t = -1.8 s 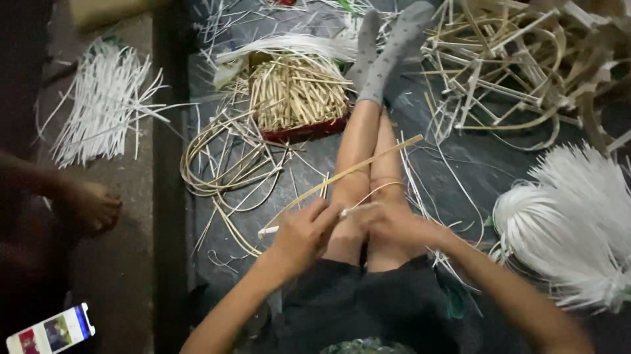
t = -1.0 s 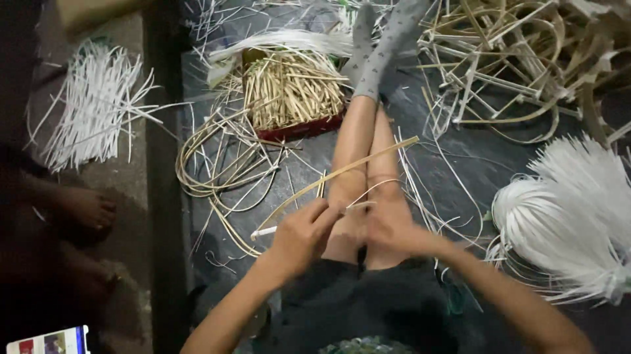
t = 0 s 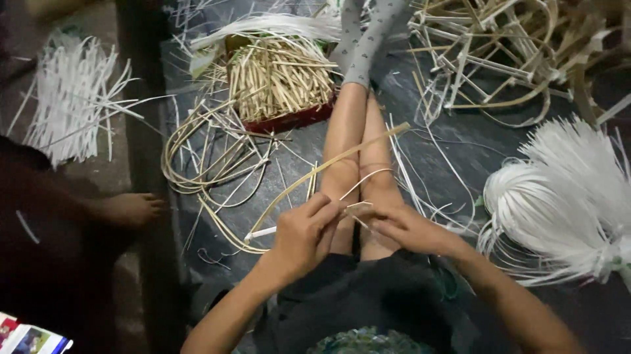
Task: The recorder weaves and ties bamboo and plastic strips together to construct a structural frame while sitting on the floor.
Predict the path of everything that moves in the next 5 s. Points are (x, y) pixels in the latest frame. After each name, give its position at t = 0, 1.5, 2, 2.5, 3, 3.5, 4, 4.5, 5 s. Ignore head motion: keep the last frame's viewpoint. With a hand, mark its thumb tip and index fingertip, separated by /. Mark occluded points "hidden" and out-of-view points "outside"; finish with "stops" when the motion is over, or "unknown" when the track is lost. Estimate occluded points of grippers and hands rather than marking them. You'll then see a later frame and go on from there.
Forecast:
curved bamboo frame with white crossbar: (301, 180) (306, 180) (307, 182) (307, 183) (304, 183) (301, 176) (297, 180) (299, 177) (309, 197)
white plastic tying strip: (362, 223) (361, 197) (366, 215) (367, 223) (362, 238) (364, 255) (378, 251) (373, 232) (396, 269)
thin white plastic strip: (367, 177) (364, 189) stops
left hand: (337, 218)/(341, 209) (352, 230)/(348, 219) (344, 230)/(349, 216) (347, 236)/(357, 214) (353, 231)/(356, 216) (349, 237)/(358, 223) (349, 238)/(354, 231) (369, 263)/(361, 263) (361, 235)/(366, 235)
right hand: (372, 228)/(364, 226) (375, 189)/(371, 195) (377, 203)/(367, 200) (383, 217)/(379, 217) (376, 237)/(368, 223) (373, 280)/(372, 292) (379, 267)/(383, 275) (376, 218)/(385, 222) (403, 264)/(399, 251)

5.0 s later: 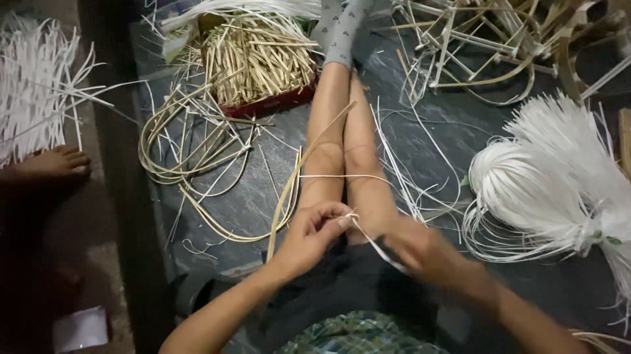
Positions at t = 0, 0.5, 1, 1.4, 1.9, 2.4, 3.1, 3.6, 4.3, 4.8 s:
curved bamboo frame with white crossbar: (292, 185) (291, 196) (299, 240) (277, 281) (236, 313) (231, 318) (233, 312) stops
white plastic tying strip: (383, 253) (401, 262) (420, 253) (408, 260) (383, 269) (379, 266) (397, 236) (393, 243) (385, 213) (383, 222)
left hand: (346, 220)/(352, 220) (361, 223)/(374, 216) (352, 136)/(345, 115) (347, 164)/(355, 155) (322, 222)/(333, 210) (332, 237)/(341, 228) (356, 255)/(355, 239) (346, 251)/(354, 241) (343, 255)/(359, 240) (339, 257)/(355, 237)
right hand: (390, 247)/(384, 235) (381, 231)/(377, 222) (416, 192)/(417, 188) (381, 204)/(379, 195) (350, 222)/(350, 217) (351, 227)/(351, 223) (356, 225)/(353, 227) (353, 230)/(354, 225) (395, 187)/(393, 187) (365, 239)/(368, 224)

